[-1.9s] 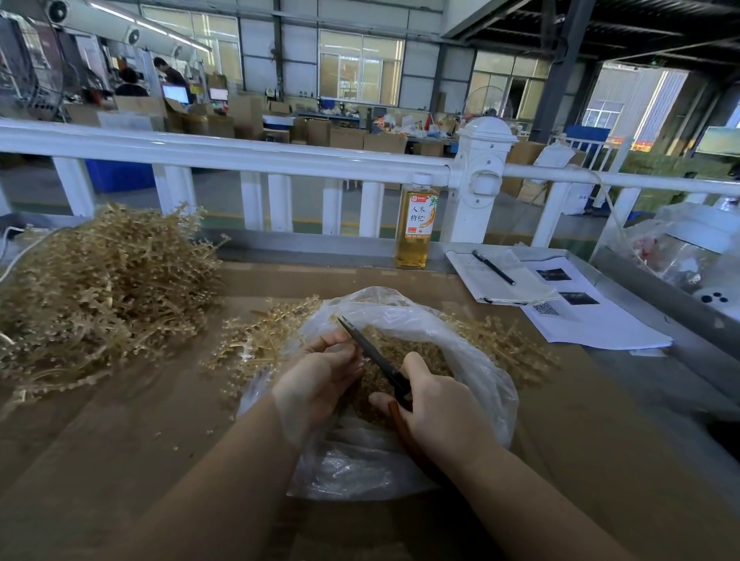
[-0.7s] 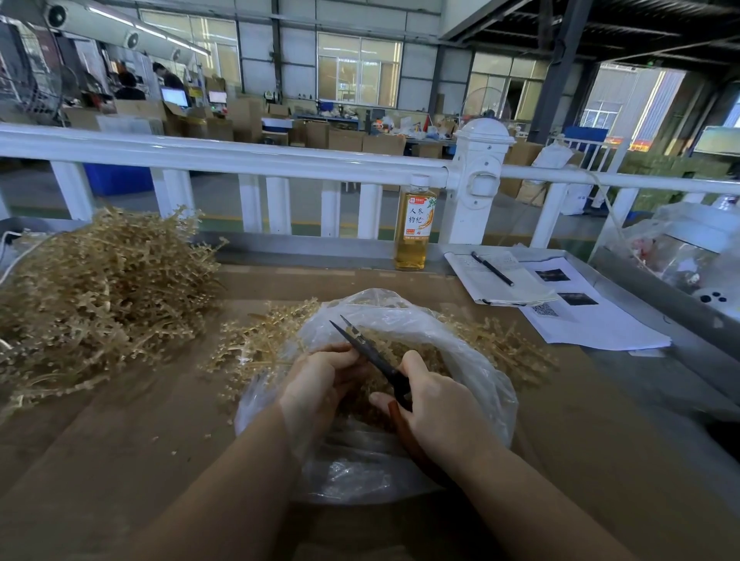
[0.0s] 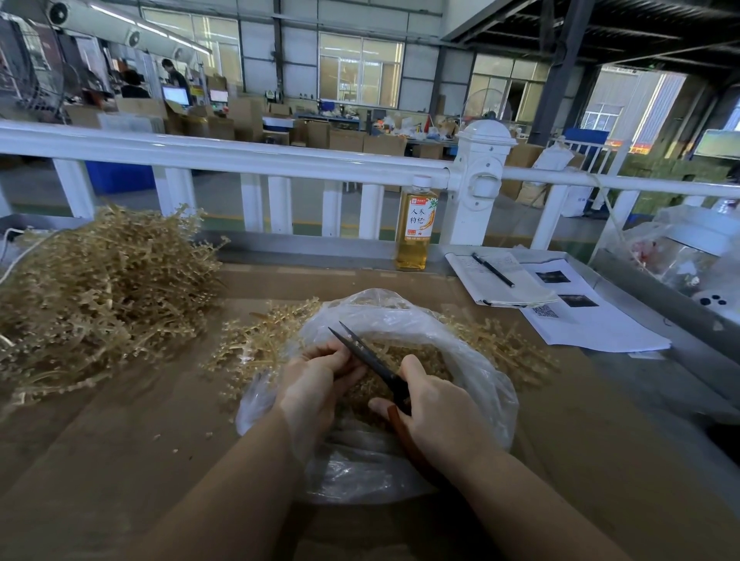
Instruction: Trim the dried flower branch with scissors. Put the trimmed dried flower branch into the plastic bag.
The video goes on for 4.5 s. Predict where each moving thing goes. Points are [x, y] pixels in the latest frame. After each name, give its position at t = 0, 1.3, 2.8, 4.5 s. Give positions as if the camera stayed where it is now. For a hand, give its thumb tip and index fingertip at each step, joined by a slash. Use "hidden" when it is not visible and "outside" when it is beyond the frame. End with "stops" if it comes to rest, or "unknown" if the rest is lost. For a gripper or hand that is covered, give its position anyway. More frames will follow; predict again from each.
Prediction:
red-handled scissors: [397, 384] [412, 367] [399, 370] [369, 341]
dried flower branch: [353, 364] [342, 348] [324, 283] [456, 319]
left hand: [349, 350]/[347, 348] [328, 333]/[339, 331] [306, 261]/[305, 258] [443, 312]/[438, 304]
right hand: [366, 396]/[393, 381] [381, 373]/[411, 372] [377, 378]/[402, 368] [393, 372]/[402, 353]

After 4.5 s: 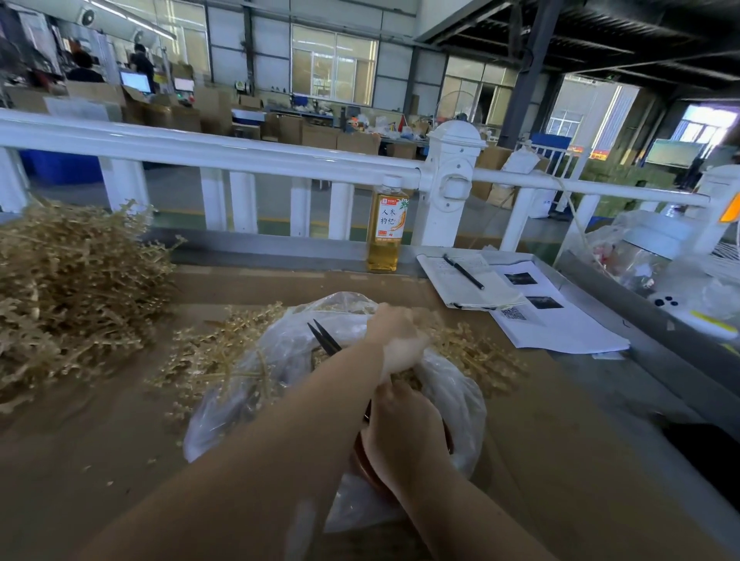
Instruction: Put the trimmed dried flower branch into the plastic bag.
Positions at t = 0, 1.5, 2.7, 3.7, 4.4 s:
red-handled scissors: [335, 350] [361, 385] [364, 384] [365, 359] [379, 330]
dried flower branch bunch: hidden [261, 312] [286, 312] [343, 371] [347, 343]
left hand: [412, 319]/[408, 310] [245, 308]/[248, 304] [314, 300]/[337, 302] [312, 360]/[316, 333] [315, 334]/[328, 323]
right hand: [360, 384]/[370, 363] [335, 394]/[363, 380] [336, 391]/[368, 382] [375, 366]/[373, 331] [355, 343]/[365, 329]

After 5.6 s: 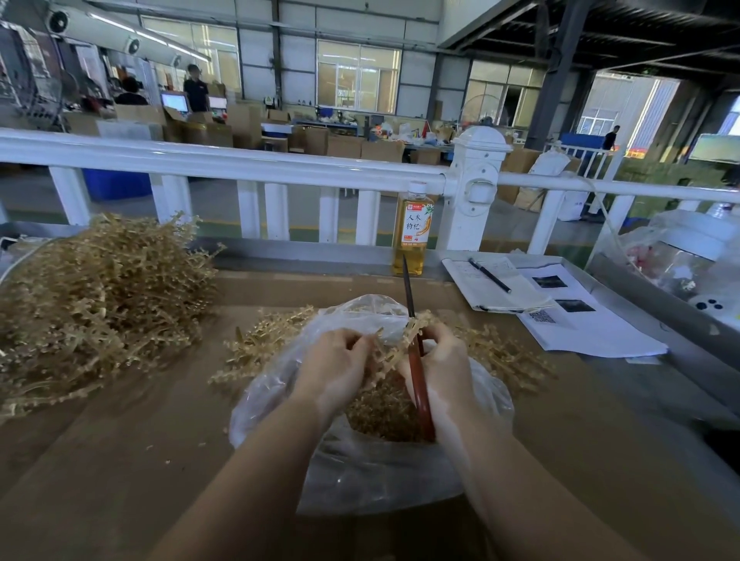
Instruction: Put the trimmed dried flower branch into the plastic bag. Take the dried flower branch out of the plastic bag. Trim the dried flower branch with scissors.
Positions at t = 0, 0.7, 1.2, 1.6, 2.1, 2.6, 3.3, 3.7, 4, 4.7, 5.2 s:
red-handled scissors: [414, 335] [414, 337] [410, 338] [399, 347] [415, 334] [412, 327] [409, 329] [395, 345] [391, 371] [390, 380] [391, 382]
dried flower branch bunch: [391, 347] [391, 346] [343, 334] [329, 334] [347, 333] [351, 341] [357, 341] [332, 334] [316, 340] stops
left hand: [370, 332]/[374, 345] [378, 324]/[383, 352] [356, 334]/[363, 341] [349, 334]/[348, 334] [354, 333]/[365, 327] [344, 332]/[351, 330] [391, 353]/[378, 352] [354, 338]/[350, 344] [341, 338]/[339, 340] [333, 333]/[335, 334] [338, 340]/[340, 341]
right hand: [396, 351]/[404, 335] [397, 353]/[405, 334] [394, 347]/[402, 339] [375, 349]/[393, 346] [399, 362]/[406, 336] [382, 353]/[398, 331] [386, 352]/[397, 326] [369, 352]/[385, 344] [364, 378]/[387, 366] [360, 393]/[383, 376] [362, 394]/[387, 380]

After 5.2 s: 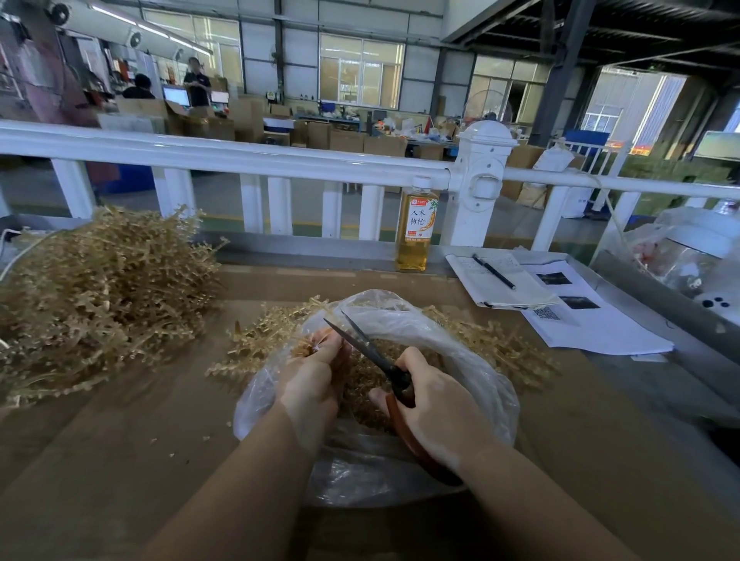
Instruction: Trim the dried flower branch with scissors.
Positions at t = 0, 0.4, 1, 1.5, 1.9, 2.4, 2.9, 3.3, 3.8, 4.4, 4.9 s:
dried flower branch bunch: [323, 334] [323, 336] [327, 335] [326, 336] [334, 341] [334, 341] [335, 340] [333, 341] [335, 339] [335, 343] [339, 350]
left hand: [342, 334]/[345, 336] [343, 338]/[346, 337] [345, 336]/[345, 336] [345, 343]/[349, 337] [368, 354]/[365, 346] [366, 357]/[365, 353] [367, 358]/[369, 354] [365, 353]/[370, 344] [364, 357]/[377, 347] [360, 350]/[369, 346] [354, 334]/[368, 333]

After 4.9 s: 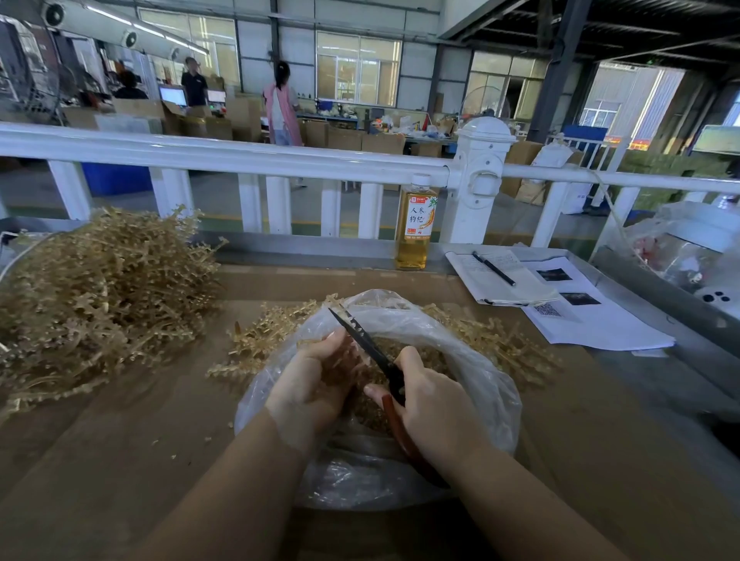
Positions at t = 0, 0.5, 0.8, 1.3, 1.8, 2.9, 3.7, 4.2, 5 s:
dried flower branch bunch: [339, 349] [336, 346] [334, 347] [336, 347] [337, 354] [324, 347] [328, 346] stops
left hand: [353, 333]/[367, 332] [359, 344]/[364, 339] [358, 345]/[361, 341] [359, 350]/[363, 345] [351, 337]/[358, 326] [356, 347]/[355, 341] [360, 351]/[360, 345] [366, 354]/[370, 349] [366, 355]/[368, 354]

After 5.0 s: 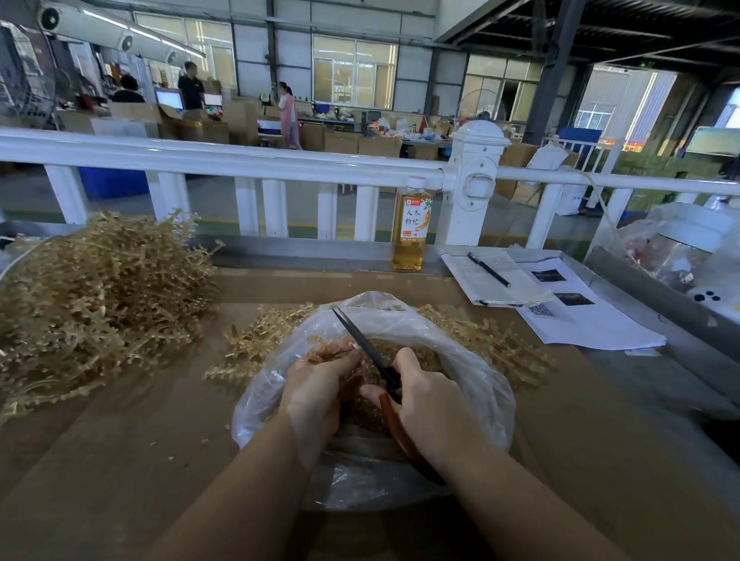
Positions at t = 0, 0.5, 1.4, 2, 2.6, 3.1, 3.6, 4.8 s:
dried flower branch bunch: [330, 348] [327, 337] [314, 343] [320, 342] [318, 345] [319, 344] [318, 346] [320, 350]
left hand: [363, 357]/[365, 356] [347, 340]/[356, 339] [341, 350]/[333, 336] [348, 349]/[347, 343] [348, 353]/[347, 346] [351, 354]/[349, 346] [350, 360]/[351, 347] [343, 348]/[349, 348]

